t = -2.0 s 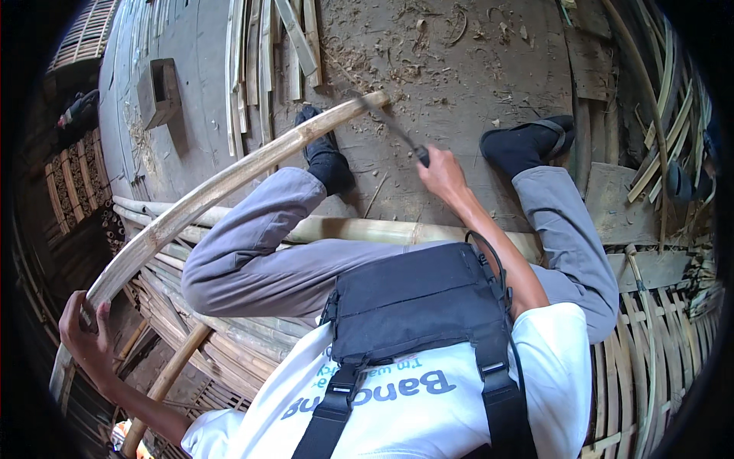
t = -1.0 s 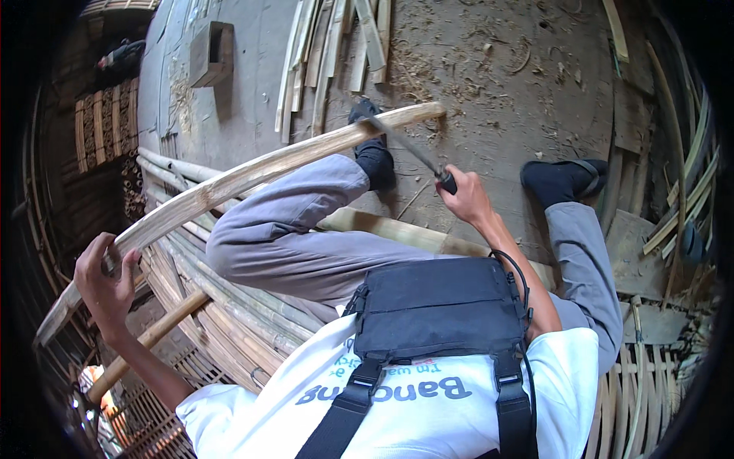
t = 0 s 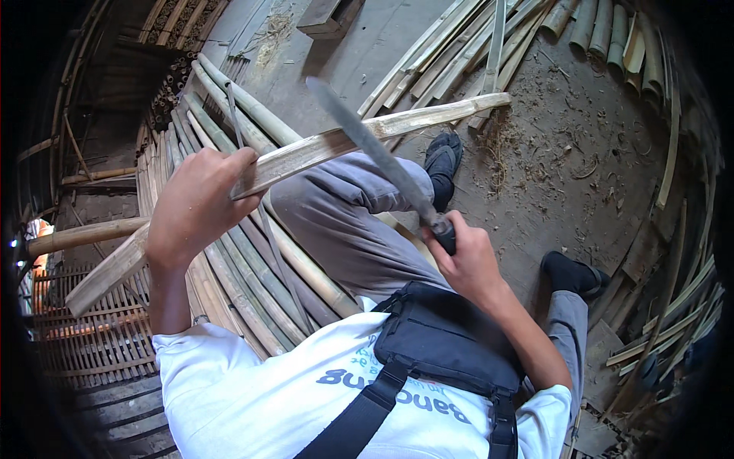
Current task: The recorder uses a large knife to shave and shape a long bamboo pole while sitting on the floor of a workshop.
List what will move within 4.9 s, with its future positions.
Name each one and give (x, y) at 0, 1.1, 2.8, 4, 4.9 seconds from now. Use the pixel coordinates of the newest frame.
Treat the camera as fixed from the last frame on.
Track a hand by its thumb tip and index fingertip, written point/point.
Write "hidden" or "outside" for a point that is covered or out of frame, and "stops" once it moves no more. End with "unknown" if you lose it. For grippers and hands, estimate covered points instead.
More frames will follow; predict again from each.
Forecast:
long split bamboo slat: (304, 155) (347, 135) (282, 186) (324, 184) (338, 186)
large knife with black handle: (384, 161) (452, 139) (522, 171) (415, 175) (419, 172)
left hand: (248, 199)/(244, 173) (229, 207)/(247, 156) (248, 221)/(249, 202) (264, 243)/(248, 223) (286, 247)/(274, 229)
right hand: (435, 234)/(450, 228) (480, 180)/(486, 199) (531, 192)/(529, 217) (450, 232)/(466, 239) (451, 217)/(465, 230)

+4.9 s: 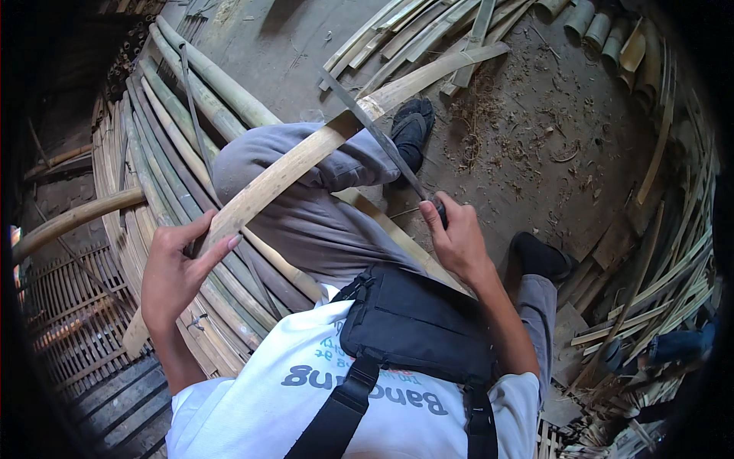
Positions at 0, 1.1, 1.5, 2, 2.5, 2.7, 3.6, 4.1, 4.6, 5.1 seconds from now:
long split bamboo slat: (292, 168) (301, 170) (299, 176) (304, 173) (308, 169) (307, 172) (337, 152) (341, 143) (326, 149) (327, 146)
large knife with black handle: (388, 147) (398, 149) (388, 162) (405, 152) (440, 134) (441, 142) (432, 141) (515, 115) (489, 119) (499, 118)
left hand: (235, 245)/(221, 222) (244, 247)/(226, 215) (247, 250)/(231, 217) (252, 245)/(237, 218) (255, 241)/(238, 217) (254, 244)/(239, 221) (239, 243)/(225, 228) (229, 240)/(223, 211) (225, 235)/(216, 212) (222, 234)/(214, 209)
right hand: (423, 201)/(436, 213) (432, 213)/(444, 222) (436, 216)/(451, 224) (444, 209)/(459, 223) (452, 191)/(465, 207) (462, 184)/(473, 202) (474, 180)/(484, 196) (519, 151)/(524, 175) (506, 149)/(515, 174) (517, 147)/(522, 172)

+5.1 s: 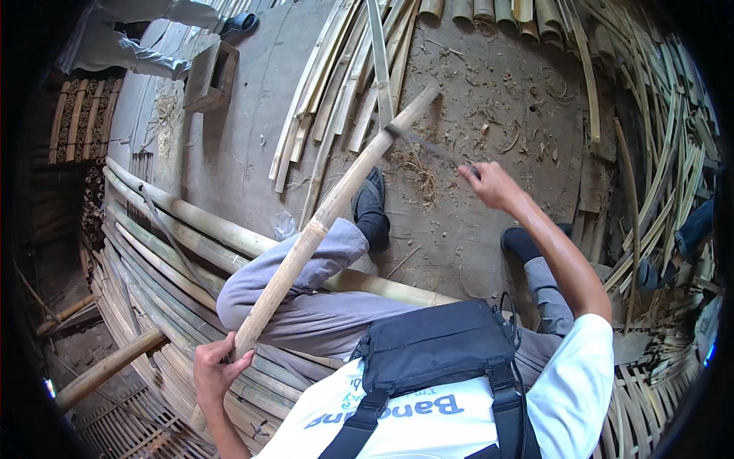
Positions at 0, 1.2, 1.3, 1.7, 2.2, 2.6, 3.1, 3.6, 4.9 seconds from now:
long split bamboo slat: (303, 250) (309, 240) (305, 249) (297, 249) (293, 230) (286, 242) (280, 235) (258, 238) (256, 222)
large knife with black handle: (434, 149) (464, 124) (464, 127) (419, 150) (462, 139) (452, 136) (457, 139) (444, 173) (452, 157)
left hand: (252, 354)/(236, 336) (249, 351)/(235, 334) (250, 356)/(234, 336) (226, 367)/(209, 358) (198, 357)/(183, 345) (202, 350)/(186, 337) (173, 340)/(163, 334) (117, 340)/(121, 357) (112, 315)/(114, 328)
right hand: (461, 167)/(477, 184) (478, 146)/(489, 168) (476, 148)/(487, 169) (452, 168)/(467, 183) (460, 154)/(470, 170) (461, 150)/(474, 167) (468, 157)/(480, 175) (457, 199)/(463, 202) (464, 192)/(465, 193)

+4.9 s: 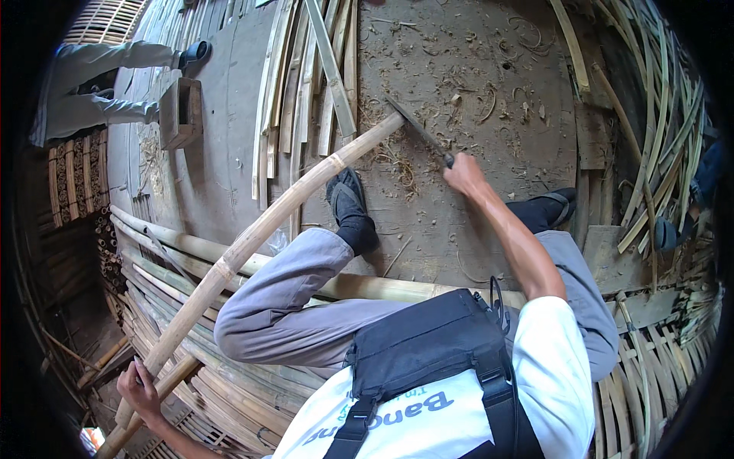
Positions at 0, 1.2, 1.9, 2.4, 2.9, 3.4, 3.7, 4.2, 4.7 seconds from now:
long split bamboo slat: (241, 250) (232, 237) (222, 234) (227, 228) (226, 230) (233, 234) stops
large knife with black handle: (424, 135) (405, 165) (412, 149) (400, 151) (428, 137) (429, 136) (410, 150) (423, 149) (411, 140)
left hand: (134, 365)/(139, 375) (120, 354)/(123, 358) (115, 350)/(117, 357) (113, 349)/(116, 357) (113, 348)/(117, 361) (116, 353)/(120, 365) (116, 351)/(122, 366) (127, 345)/(130, 357) (130, 343)/(134, 356)
right hand: (445, 171)/(447, 171) (428, 194)/(433, 197) (438, 178)/(442, 178) (425, 185)/(431, 186) (444, 175)/(448, 176) (444, 167)/(449, 169) (428, 176)/(432, 177) (430, 180)/(434, 183) (435, 174)/(440, 174)

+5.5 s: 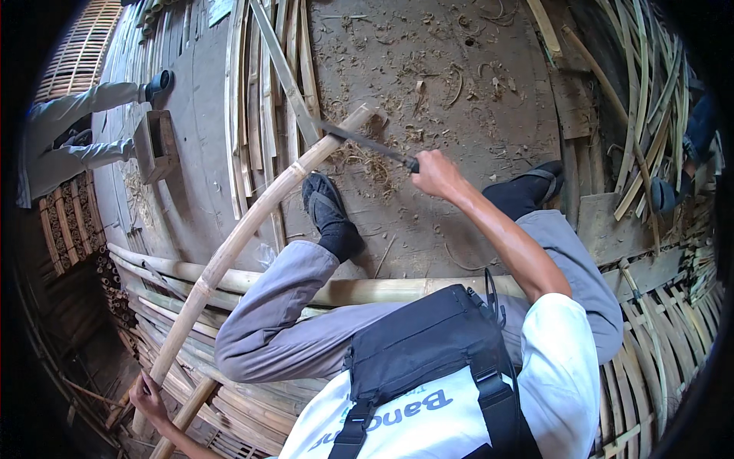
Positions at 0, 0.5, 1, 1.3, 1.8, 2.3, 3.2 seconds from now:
long split bamboo slat: (227, 252) (228, 253) (227, 237) (230, 252) (220, 274) (244, 331) (313, 210)
large knife with black handle: (374, 147) (411, 130) (399, 128) (407, 143) (401, 143) (435, 109) (428, 225)
left hand: (142, 371)/(148, 382) (144, 373)/(148, 381) (144, 370)/(147, 370) (151, 371)/(158, 382) (154, 376)/(157, 385) (229, 391)/(246, 394) (332, 290)/(324, 249)
right hand: (427, 167)/(430, 166) (435, 162)/(439, 160) (427, 164)/(431, 161) (428, 171)/(432, 171) (420, 165)/(426, 169) (444, 152)/(452, 160) (424, 243)/(440, 238)

